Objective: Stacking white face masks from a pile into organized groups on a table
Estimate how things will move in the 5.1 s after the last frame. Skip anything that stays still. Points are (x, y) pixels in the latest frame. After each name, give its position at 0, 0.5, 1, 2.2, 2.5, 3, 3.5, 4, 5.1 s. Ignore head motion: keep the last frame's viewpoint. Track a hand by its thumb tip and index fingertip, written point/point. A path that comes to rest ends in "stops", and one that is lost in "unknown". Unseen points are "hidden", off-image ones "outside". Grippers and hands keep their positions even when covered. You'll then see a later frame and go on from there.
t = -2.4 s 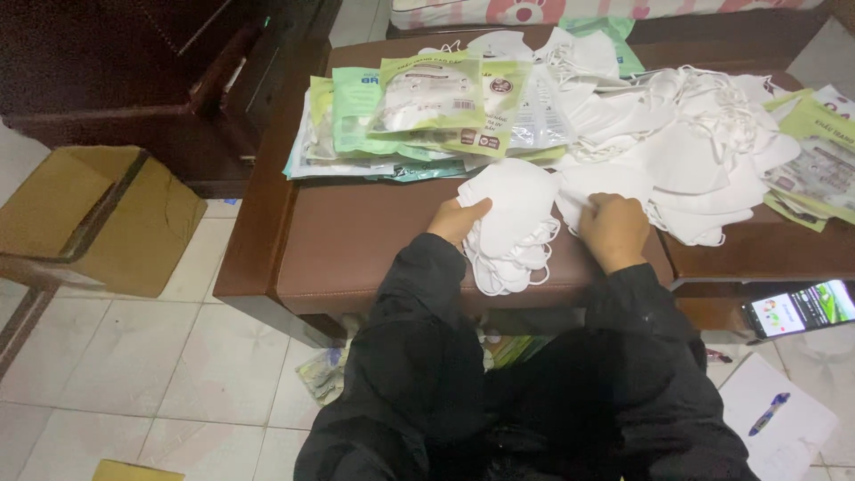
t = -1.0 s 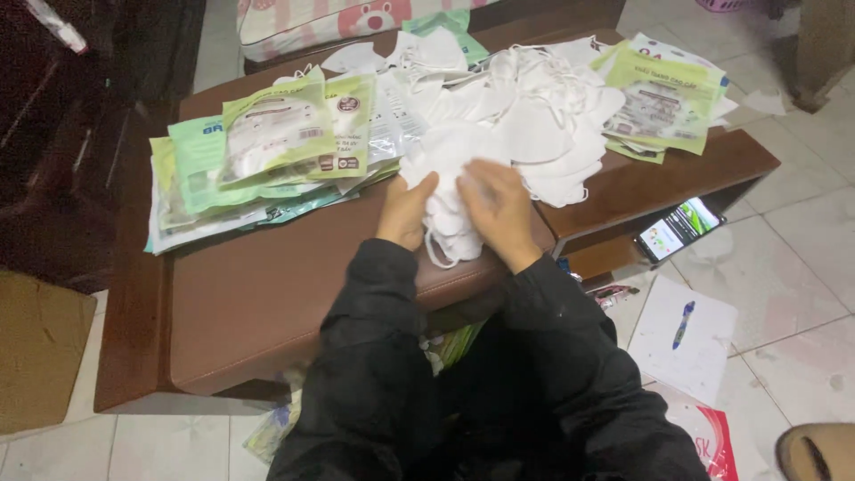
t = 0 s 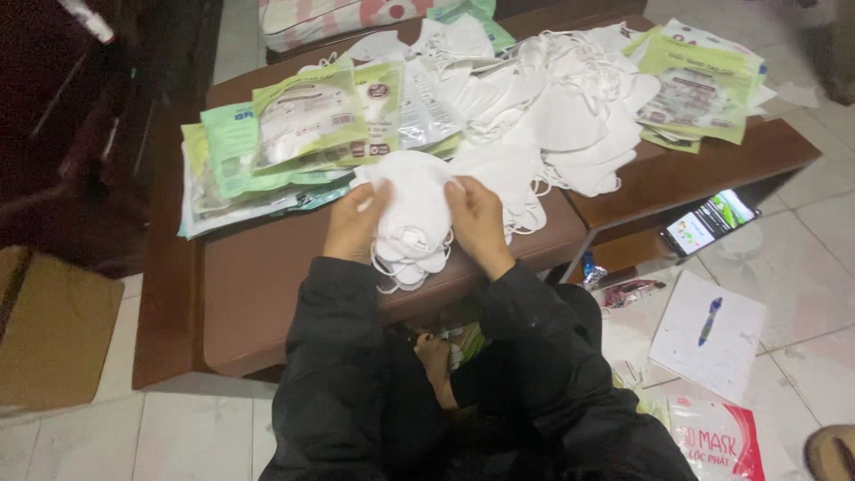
stack of white face masks: (410, 227) (402, 250) (403, 249) (421, 241) (418, 246) (407, 246) (415, 246) (419, 244) (423, 237)
white face mask: (414, 195) (408, 222) (404, 221) hidden hidden hidden hidden hidden hidden
white face mask: hidden (492, 173) (485, 177) (420, 208) (420, 216) (408, 215) hidden hidden hidden
white face mask: hidden hidden hidden (494, 174) (491, 172) (512, 162) (418, 207) (420, 208) hidden
white face mask: hidden hidden hidden hidden hidden hidden (516, 162) (506, 164) (422, 195)
left hand: (390, 184)/(386, 181) (382, 219)/(345, 163) (380, 218)/(384, 208) (393, 214)/(368, 181) (391, 219)/(398, 204) (377, 222)/(384, 207) (383, 212)/(391, 212) (383, 211)/(378, 207) (386, 207)/(376, 205)
right hand: (447, 182)/(441, 179) (482, 201)/(498, 178) (507, 156)/(512, 156) (497, 186)/(514, 162) (513, 167)/(512, 167) (543, 137)/(545, 128) (440, 175)/(442, 160) (528, 162)/(528, 163) (492, 157)/(515, 137)

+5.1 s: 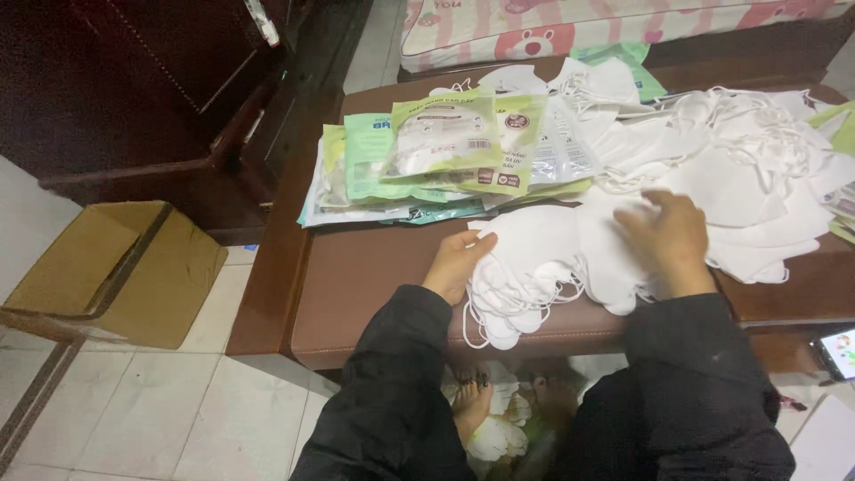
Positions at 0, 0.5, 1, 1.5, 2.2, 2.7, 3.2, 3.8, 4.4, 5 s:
stack of white face masks: (521, 275) (555, 274) (603, 260) (622, 259) (622, 258) (636, 256) stops
small stack of white face masks: hidden hidden hidden hidden hidden (555, 223) (506, 250) (494, 273) stops
white face mask: (534, 234) (557, 236) hidden hidden hidden hidden hidden hidden hidden hidden
white face mask: hidden hidden (718, 209) (628, 229) (614, 227) (556, 216) (509, 239) hidden hidden hidden
white face mask: hidden hidden hidden hidden hidden hidden (593, 233) (521, 265) (511, 255) (508, 256)
left hand: (493, 237)/(480, 232) (519, 235)/(521, 239) (567, 213)/(553, 211) (593, 190)/(588, 197) (598, 206)/(584, 204) (519, 201)/(519, 195) (464, 228)/(476, 197) (465, 222)/(478, 232) (479, 247)/(489, 233) (476, 249)/(487, 235)
right hand: (615, 211)/(643, 194) (659, 211)/(655, 213) (725, 186)/(735, 187) (678, 202)/(683, 198) (671, 197)/(677, 193) (652, 198)/(670, 197) (579, 224)/(603, 225) (518, 239)/(521, 228) (605, 228)/(632, 214) (607, 227)/(614, 223)

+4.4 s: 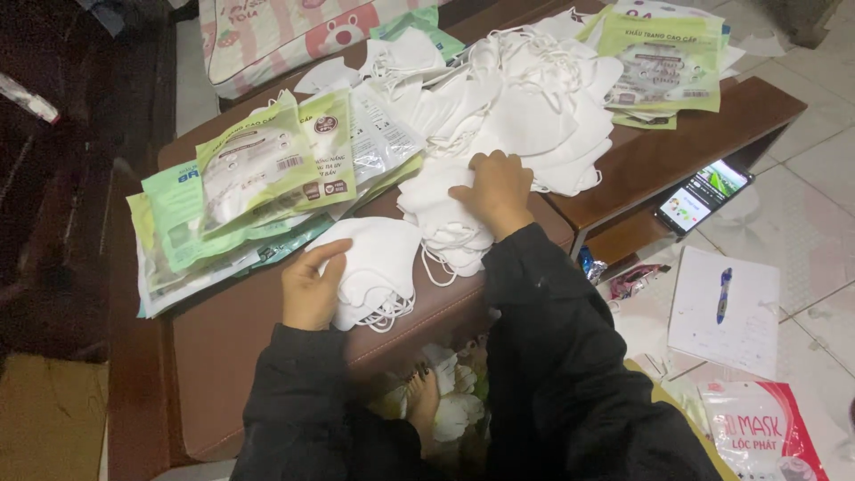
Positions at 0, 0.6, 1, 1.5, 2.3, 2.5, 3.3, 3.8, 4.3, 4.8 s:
white face mask: (441, 191) (435, 193) (392, 237) (370, 245) (371, 248) (372, 249) (373, 250) hidden hidden hidden
white face mask: hidden hidden hidden (436, 195) (436, 195) (436, 195) (437, 196) (395, 219) (375, 238) (376, 239)
left hand: (344, 259)/(346, 242) (343, 261)/(347, 243) (311, 236)/(337, 242) (338, 254)/(328, 240) (337, 258)/(338, 241) (337, 260)/(340, 242) (339, 262)/(341, 244) (314, 232)/(342, 237) (334, 249)/(331, 243) (341, 252)/(337, 238)
right hand: (455, 190)/(474, 168) (457, 189)/(463, 182) (395, 205)/(396, 197) (454, 190)/(472, 168) (461, 180)/(464, 170) (466, 178)/(465, 170) (460, 194)/(457, 181) (411, 186)/(409, 170) (435, 174)/(434, 155) (459, 189)/(467, 171)

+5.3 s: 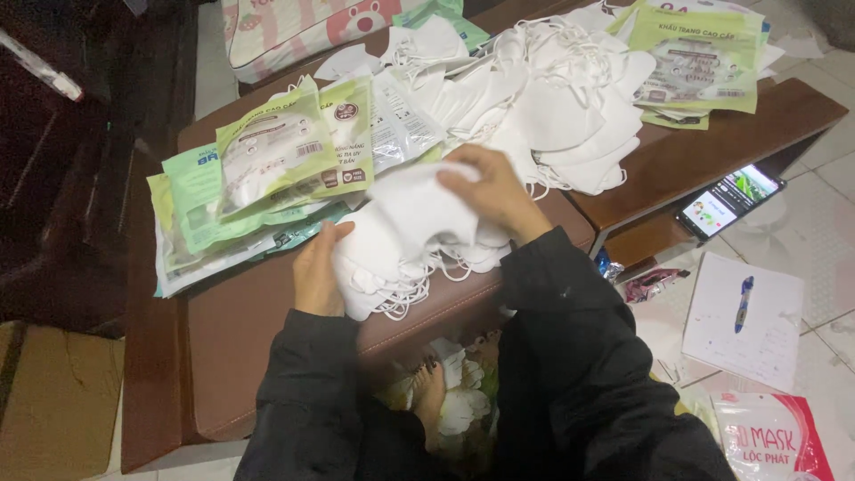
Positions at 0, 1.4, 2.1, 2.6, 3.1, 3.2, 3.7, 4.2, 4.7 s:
white face mask: hidden (480, 178) (459, 189) (465, 184) (411, 198) (401, 219) (393, 235) (389, 229) hidden
white face mask: hidden hidden hidden hidden hidden hidden (463, 182) (467, 155) (398, 230)
left hand: (335, 225)/(353, 225) (350, 229)/(351, 230) (359, 236)/(354, 240) (358, 236)/(352, 240) (359, 236)/(355, 238) (359, 235)/(357, 238) (371, 239)/(365, 236) stops
right hand: (441, 180)/(443, 166) (398, 213)/(406, 195) (479, 184)/(484, 177) (492, 148)/(496, 142) (436, 160)/(433, 152) (422, 175)/(427, 167) (466, 154)/(468, 143) (507, 125)/(511, 122) (461, 166)/(470, 152)

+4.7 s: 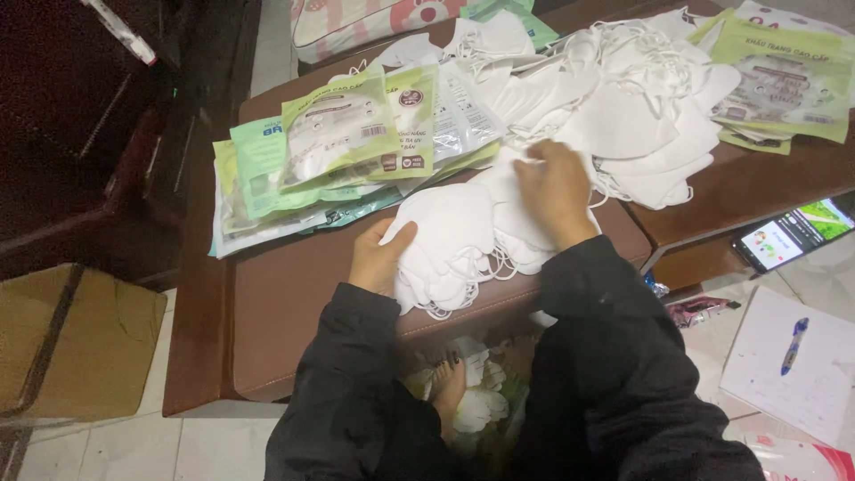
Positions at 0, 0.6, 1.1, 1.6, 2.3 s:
white face mask: (521, 194) (541, 160) (458, 231) (454, 229) (451, 229)
right hand: (518, 165)/(529, 153) (586, 124)/(586, 121) (505, 164)/(510, 160) (548, 160)/(550, 157) (548, 171)/(553, 158)

